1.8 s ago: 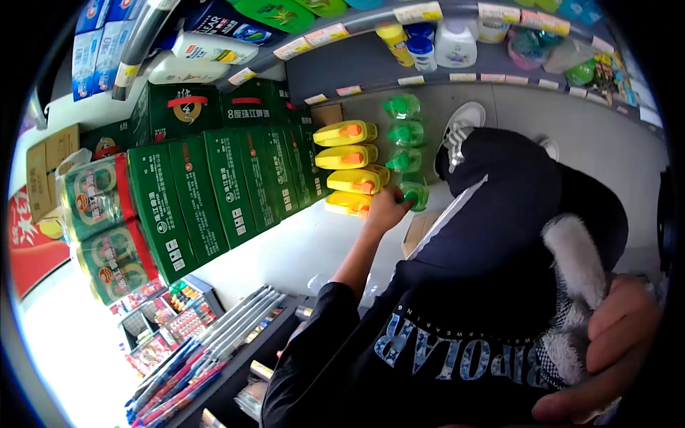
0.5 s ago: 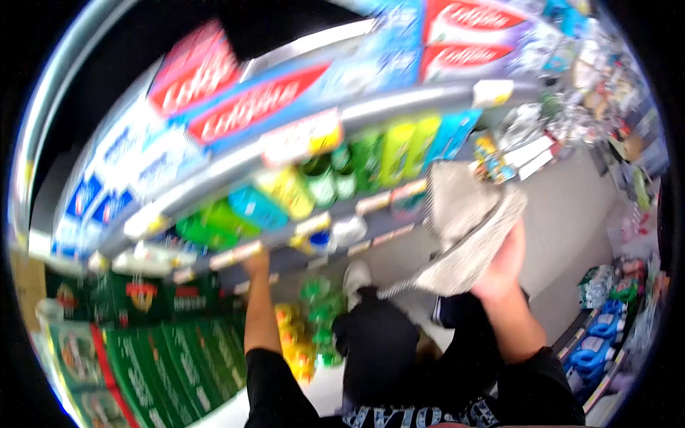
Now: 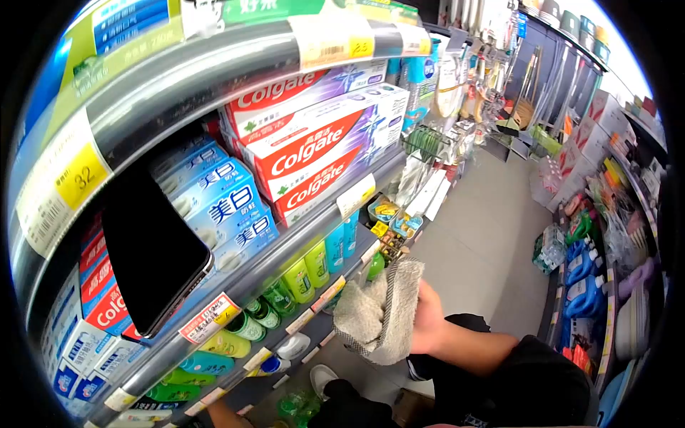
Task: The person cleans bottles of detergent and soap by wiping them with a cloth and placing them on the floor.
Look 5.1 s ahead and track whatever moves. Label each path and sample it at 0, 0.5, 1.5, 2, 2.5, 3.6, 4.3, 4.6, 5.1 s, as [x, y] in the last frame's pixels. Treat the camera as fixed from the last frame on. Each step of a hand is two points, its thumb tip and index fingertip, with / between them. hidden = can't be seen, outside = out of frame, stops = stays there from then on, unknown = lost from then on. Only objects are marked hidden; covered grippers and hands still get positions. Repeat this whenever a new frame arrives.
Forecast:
grey cleaning cloth: [380, 312] [367, 323] [372, 329] [377, 333] [368, 339] [454, 255] [451, 283] [459, 274] [455, 276]
yellow detergent jug with orange pump: hidden hidden hidden outside outside [396, 305] [406, 315] [419, 321] [429, 325]
left hand: [213, 364]/[202, 361] [204, 350]/[191, 343] [226, 391]/[207, 368] outside/[225, 406] outside [405, 348]/[363, 309] [400, 352]/[367, 314] [427, 353]/[374, 314] [440, 361]/[390, 326]
right hand: [412, 270]/[368, 282] [393, 286]/[348, 295] [394, 292]/[352, 298] [397, 288]/[355, 303] [398, 297]/[345, 310] [459, 273]/[433, 266] [443, 339]/[426, 275] [459, 328]/[429, 279] [474, 331]/[444, 288]

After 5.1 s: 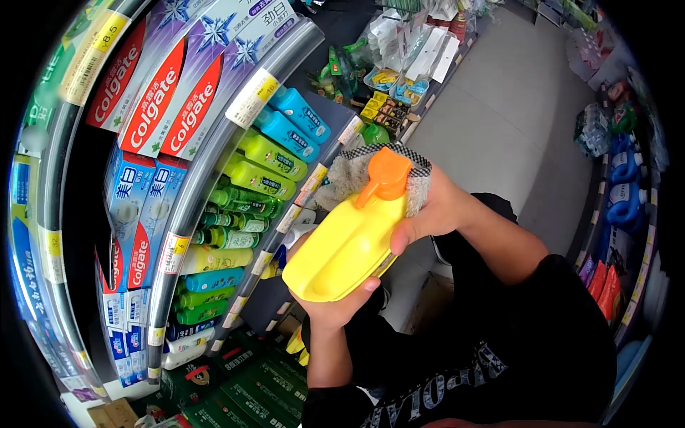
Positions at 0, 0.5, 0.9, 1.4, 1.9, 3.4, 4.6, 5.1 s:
grey cleaning cloth: [369, 171] [420, 189] [407, 178] [389, 164] [366, 148] [395, 174] [385, 220] [373, 230]
yellow detergent jug with orange pump: [348, 235] [367, 262] [364, 258] [344, 254] [344, 257] [353, 259] [343, 259] [352, 263]
left hand: [375, 278]/[318, 231] [363, 299]/[336, 230] [359, 293]/[336, 230] [352, 270]/[320, 225] [354, 275]/[322, 231] [368, 276]/[328, 234] [357, 271]/[319, 226] [357, 259]/[331, 240]
right hand: [396, 254]/[360, 188] [433, 264]/[373, 221] [396, 236]/[356, 200] [357, 192]/[345, 176] [371, 173]/[355, 142] [365, 197]/[364, 176] [367, 237]/[374, 221] [364, 248]/[358, 232]

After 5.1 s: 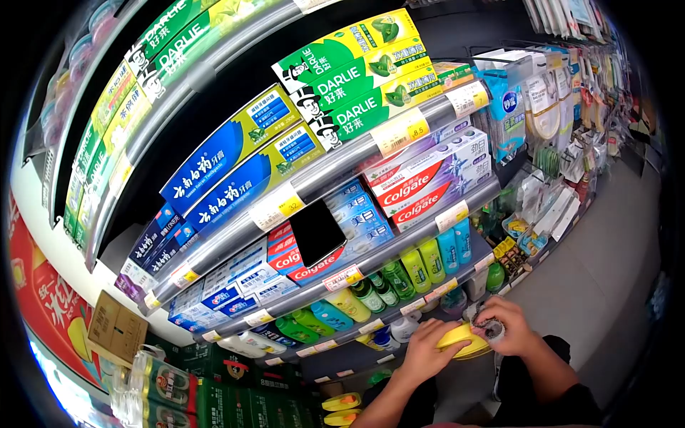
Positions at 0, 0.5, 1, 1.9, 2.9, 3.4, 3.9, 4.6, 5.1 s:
grey cleaning cloth: [487, 324] [482, 315] [468, 314] [472, 320] [475, 324] [472, 327] [476, 318] [481, 305] [494, 307]
yellow detergent jug with orange pump: [463, 341] [462, 341] [451, 343] [454, 343] [455, 347] [454, 350] [459, 346] [458, 332] [460, 327]
left hand: [465, 342]/[458, 323] [466, 339]/[456, 323] [457, 332]/[445, 320] [458, 333]/[437, 331] [463, 337]/[440, 335] [458, 339]/[434, 337] [454, 339]/[429, 338] [457, 335]/[431, 333] [462, 331]/[439, 332]
right hand: [475, 334]/[479, 322] [473, 327]/[474, 317] [470, 340]/[463, 325] [478, 332]/[471, 324] [482, 332]/[467, 319] [481, 334]/[465, 324] [482, 322]/[476, 311] [480, 300]/[468, 296] [481, 305]/[485, 298]

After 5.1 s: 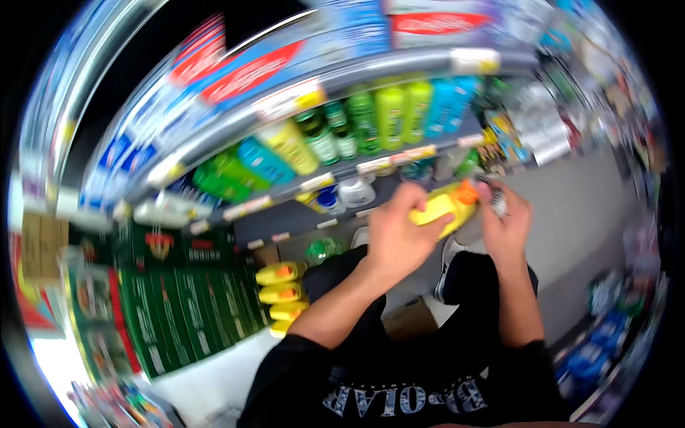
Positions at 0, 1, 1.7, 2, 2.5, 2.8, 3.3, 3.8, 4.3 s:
grey cleaning cloth: [495, 198] [464, 217] [442, 223] [433, 223] [436, 227] [436, 231] [434, 230] [412, 219] [407, 229]
yellow detergent jug with orange pump: [444, 209] [245, 355] [294, 345] [297, 339] stops
left hand: [450, 217]/[419, 209] [243, 382]/[246, 366] [284, 358]/[290, 351] [289, 352]/[294, 344] [282, 323]/[278, 314] [292, 317]/[287, 306] [288, 315]/[283, 305] [292, 252]/[288, 243] [312, 204]/[298, 194]
right hand: [480, 189]/[484, 181] [472, 183]/[473, 174] [437, 197]/[447, 185] [428, 201]/[437, 189] [432, 207]/[438, 196] [430, 213]/[437, 202] [426, 215]/[434, 206] [419, 209]/[422, 204] [421, 203]/[417, 216]

